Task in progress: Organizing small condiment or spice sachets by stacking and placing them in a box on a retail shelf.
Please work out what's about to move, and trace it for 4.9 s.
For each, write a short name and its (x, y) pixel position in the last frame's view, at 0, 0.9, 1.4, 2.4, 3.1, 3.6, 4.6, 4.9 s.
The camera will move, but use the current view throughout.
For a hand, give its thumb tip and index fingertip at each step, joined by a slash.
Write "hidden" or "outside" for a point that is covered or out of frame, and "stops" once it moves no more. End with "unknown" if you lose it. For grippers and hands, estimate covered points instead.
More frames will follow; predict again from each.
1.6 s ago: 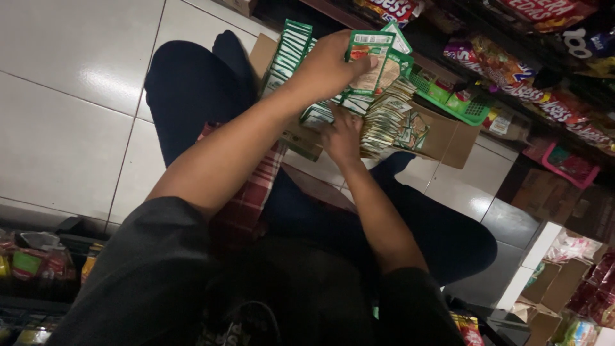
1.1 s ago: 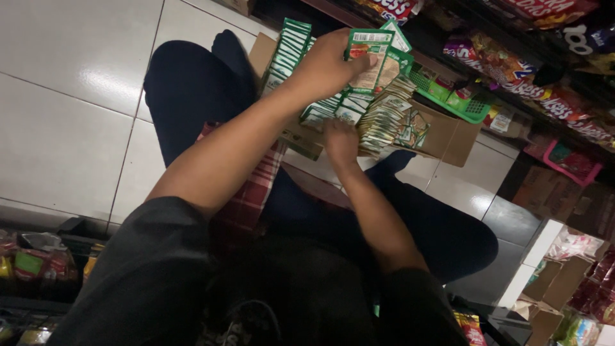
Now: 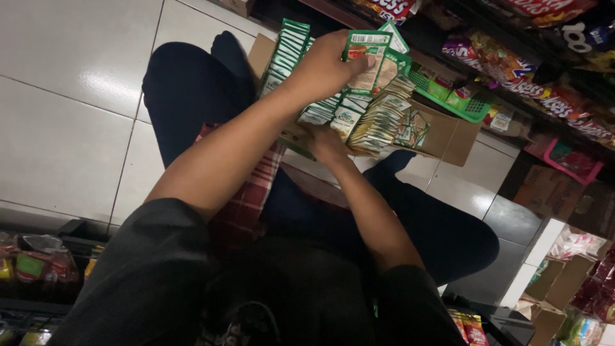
bunch of green spice sachets: (370, 61) (369, 61) (369, 62) (375, 77) (371, 86) (378, 46) (340, 21) (341, 23)
white and green chili sachet: hidden hidden hidden (389, 48) (409, 84) (386, 77) (302, 101) (301, 105)
left hand: (371, 60)/(364, 50) (371, 61)/(366, 53) (371, 63)/(366, 54) (368, 86)/(366, 60) (357, 95)/(374, 63) (374, 82)/(373, 67) (338, 38)/(331, 36) (342, 39)/(333, 41)
right hand: (306, 134)/(301, 123) (298, 132)/(299, 126) (299, 129)/(301, 126) (369, 98)/(376, 89) (417, 98)/(421, 96) (372, 97)/(386, 85) (311, 96)/(312, 82) (305, 91)/(308, 88)

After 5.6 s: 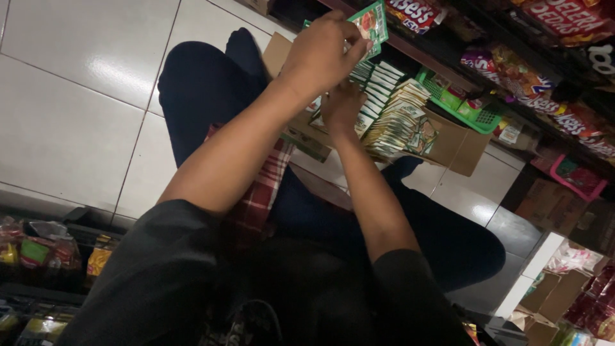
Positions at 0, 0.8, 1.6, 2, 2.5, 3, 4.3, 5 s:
bunch of green spice sachets: (369, 28) (375, 33) (374, 54) (370, 80) (363, 72) (365, 54) (349, 34) (352, 37)
left hand: (366, 44)/(358, 43) (371, 48)/(359, 51) (355, 62)/(360, 41) (381, 86)/(370, 66) (363, 91)/(387, 41) (370, 66)/(360, 65) (358, 50)/(340, 47) (361, 54)/(343, 51)
right hand: (324, 91)/(330, 80) (285, 84)/(296, 61) (387, 85)/(392, 80) (348, 99)/(364, 78) (389, 82)/(383, 77) (388, 84)/(388, 83) (290, 88)/(295, 70) (280, 89)/(293, 62)

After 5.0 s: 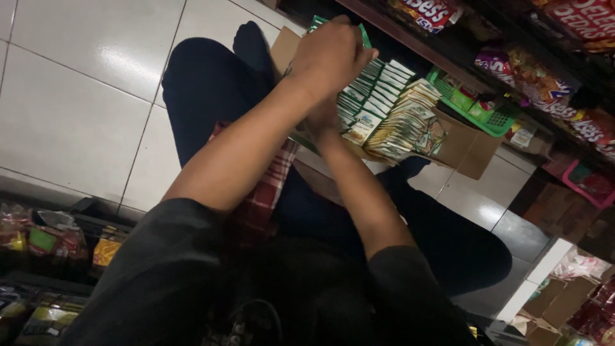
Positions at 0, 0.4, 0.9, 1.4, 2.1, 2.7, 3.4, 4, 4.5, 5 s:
bunch of green spice sachets: (364, 37) (365, 37) (366, 39) (366, 39) (365, 38) (367, 41) (369, 47) (370, 68) hidden hidden
left hand: (373, 55)/(355, 52) (374, 54)/(355, 51) (374, 56)/(355, 54) (374, 56)/(355, 54) (375, 57)/(355, 57) (375, 58)/(357, 58) (361, 57)/(357, 53) (364, 81)/(357, 60) (359, 83)/(367, 66) (348, 85)/(352, 62)
right hand: (289, 88)/(303, 61) (294, 84)/(313, 56) (314, 79)/(330, 59) (317, 66)/(337, 47) (289, 106)/(291, 86) (289, 101)/(296, 76) (297, 96)/(307, 73) (373, 83)/(380, 71) (379, 82)/(395, 59) (381, 80)/(385, 73)

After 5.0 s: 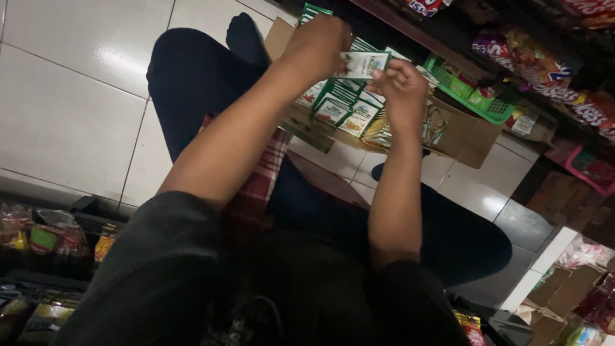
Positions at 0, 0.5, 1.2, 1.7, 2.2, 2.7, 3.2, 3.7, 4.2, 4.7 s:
green-edged sachet with brown picture: (363, 65) (315, 98) hidden hidden hidden hidden hidden hidden hidden hidden
left hand: (344, 75)/(347, 52) (353, 52)/(341, 27) (360, 51)/(346, 30) (361, 52)/(345, 32) (362, 52)/(346, 34) (362, 53)/(345, 34) (360, 51)/(344, 33) (359, 52)/(344, 35) (340, 90)/(350, 73) (334, 92)/(333, 86)
right hand: (377, 70)/(381, 62) (327, 84)/(326, 73) (292, 91)/(296, 73) (291, 88)/(302, 64) (295, 83)/(309, 61) (323, 135)/(323, 133) (327, 129)/(328, 117) (319, 113)/(323, 116) (317, 120)/(322, 114) (304, 117)/(315, 110)

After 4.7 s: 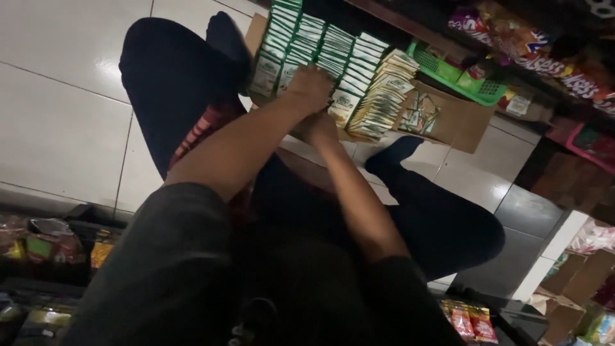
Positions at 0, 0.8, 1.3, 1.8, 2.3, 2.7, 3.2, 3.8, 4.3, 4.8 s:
white and green sachet with orange picture: hidden hidden hidden hidden hidden hidden (435, 147) (372, 155) (346, 100) (303, 115)
white and green sachet with orange picture: hidden hidden hidden hidden hidden hidden (449, 153) (383, 157) (394, 136) (415, 138)
left hand: (324, 90)/(323, 84) (318, 95)/(324, 86) (341, 103)/(347, 87) (348, 126)/(354, 104) (353, 127)/(353, 105) (349, 126)/(348, 106) (359, 139)/(376, 117) (354, 160)/(370, 160) (349, 95)/(347, 85) (302, 106)/(310, 97)
right hand: (297, 117)/(308, 109) (309, 130)/(309, 123) (433, 102)/(429, 105) (400, 106)/(401, 106) (400, 100)/(399, 102) (395, 111)/(392, 113) (446, 135)/(440, 130) (383, 149)/(381, 135) (398, 149)/(411, 124) (416, 145)/(404, 125)

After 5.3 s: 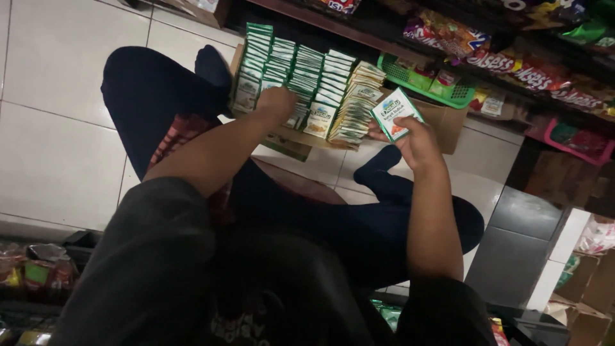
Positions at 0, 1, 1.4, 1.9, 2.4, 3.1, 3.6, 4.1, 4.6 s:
white and green sachet with orange picture: (397, 115) (396, 115) (396, 115) (395, 113) (396, 112) (372, 116) hidden hidden hidden
left hand: (285, 105)/(286, 105) (289, 115)/(290, 114) (289, 123)/(292, 119) (293, 124)/(292, 123) (294, 124)/(293, 124) (338, 132)/(343, 102) (306, 115)/(305, 113) (293, 125)/(292, 123) (294, 118)/(293, 118)
right hand: (397, 120)/(386, 107) (397, 119)/(389, 105) (397, 119)/(385, 107) (396, 119)/(386, 106) (396, 118)/(387, 105) (372, 122)/(376, 104) (371, 115)/(374, 111) stops

